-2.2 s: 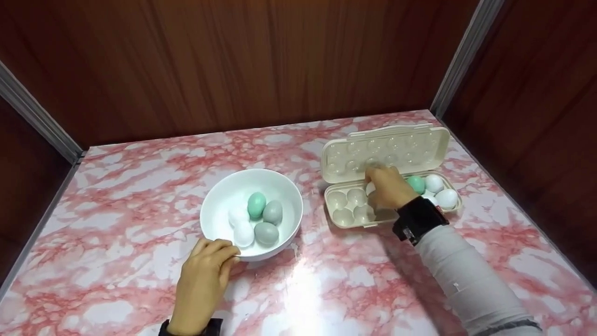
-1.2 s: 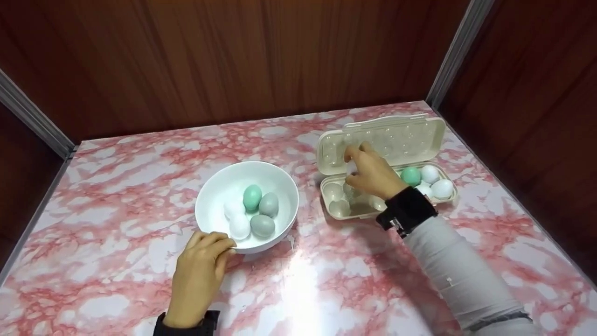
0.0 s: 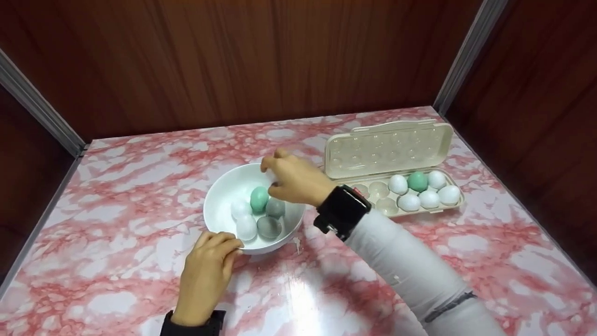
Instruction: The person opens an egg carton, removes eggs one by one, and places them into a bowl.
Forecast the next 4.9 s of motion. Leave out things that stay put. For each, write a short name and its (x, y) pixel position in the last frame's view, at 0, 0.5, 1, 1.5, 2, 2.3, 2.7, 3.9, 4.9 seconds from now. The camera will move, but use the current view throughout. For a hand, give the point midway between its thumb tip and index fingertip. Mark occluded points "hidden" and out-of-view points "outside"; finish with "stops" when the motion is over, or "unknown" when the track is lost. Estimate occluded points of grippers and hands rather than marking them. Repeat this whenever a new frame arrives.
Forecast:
white egg: (271, 176) (252, 183) (247, 193) (247, 199) (248, 201) (247, 202) (244, 205) (249, 211) (259, 212)
right hand: (273, 178) (253, 184) (249, 193) (252, 201) (252, 199) (252, 197) (251, 204) (255, 204) (262, 194)

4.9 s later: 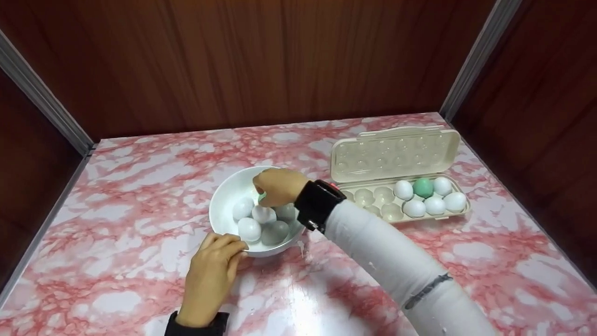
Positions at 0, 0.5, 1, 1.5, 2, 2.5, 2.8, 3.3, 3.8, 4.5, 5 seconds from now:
white egg: (414, 208) (414, 208) (414, 208) (414, 208) (414, 208) (413, 207) (411, 206) (413, 202) (410, 198) (379, 192) (345, 185)
right hand: (267, 196) (294, 187) (334, 185) (380, 189) (408, 197) (411, 206) (413, 208) (413, 202) (410, 194) (378, 187) (344, 181)

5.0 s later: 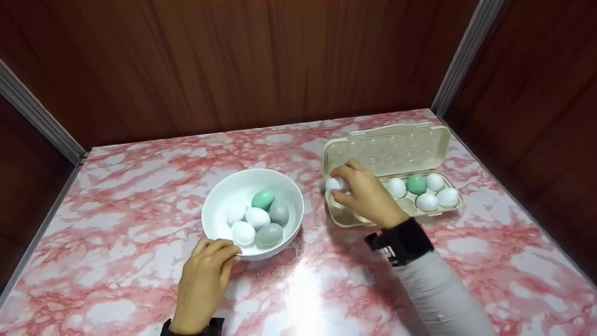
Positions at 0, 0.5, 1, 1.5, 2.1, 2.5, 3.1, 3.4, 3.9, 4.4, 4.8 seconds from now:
white egg: (336, 185) (308, 177) (278, 171) (252, 171) (247, 182) (246, 191) (247, 198) (249, 199) stops
right hand: (336, 181) (307, 175) (277, 169) (251, 169) (246, 182) (249, 190) (252, 196) (252, 194) (258, 185) (290, 172) (333, 171)

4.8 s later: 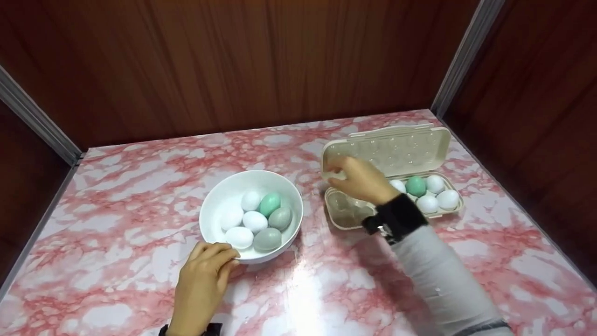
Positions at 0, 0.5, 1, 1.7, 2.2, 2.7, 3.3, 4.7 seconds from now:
white egg: (397, 187) (397, 187) (397, 187) (394, 188) (395, 188) (394, 183) (383, 182) (321, 181)
right hand: (332, 173) (385, 172) (395, 182) (396, 187) (396, 185) (396, 179) (384, 179) (321, 180)

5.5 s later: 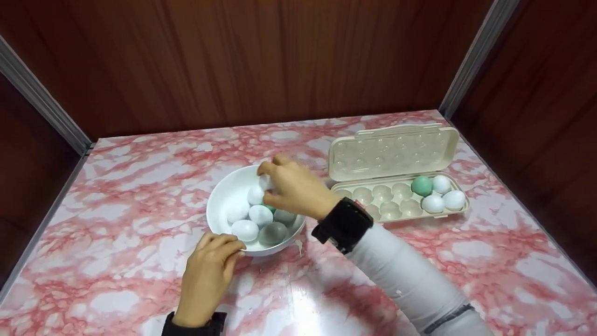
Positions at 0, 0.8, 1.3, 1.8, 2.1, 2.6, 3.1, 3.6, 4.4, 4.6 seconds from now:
white egg: (267, 182) (221, 192) (219, 200) (216, 207) (215, 210) (215, 212) (217, 214) (221, 217) (233, 223) (233, 223)
right hand: (268, 183) (225, 196) (222, 201) (221, 208) (220, 210) (213, 203) (215, 202) (220, 200) (271, 177) (287, 171)

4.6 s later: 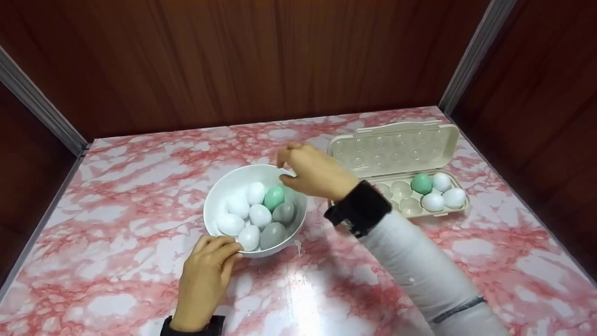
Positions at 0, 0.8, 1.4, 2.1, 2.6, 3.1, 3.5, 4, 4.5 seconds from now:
white egg: (433, 202) (433, 202) (433, 202) (429, 200) (430, 190) (430, 180) (429, 177) (427, 170) (426, 164)
right hand: (284, 171) (383, 176) (429, 186) (430, 201) (432, 187) (430, 178) (429, 175) (428, 166) (428, 161)

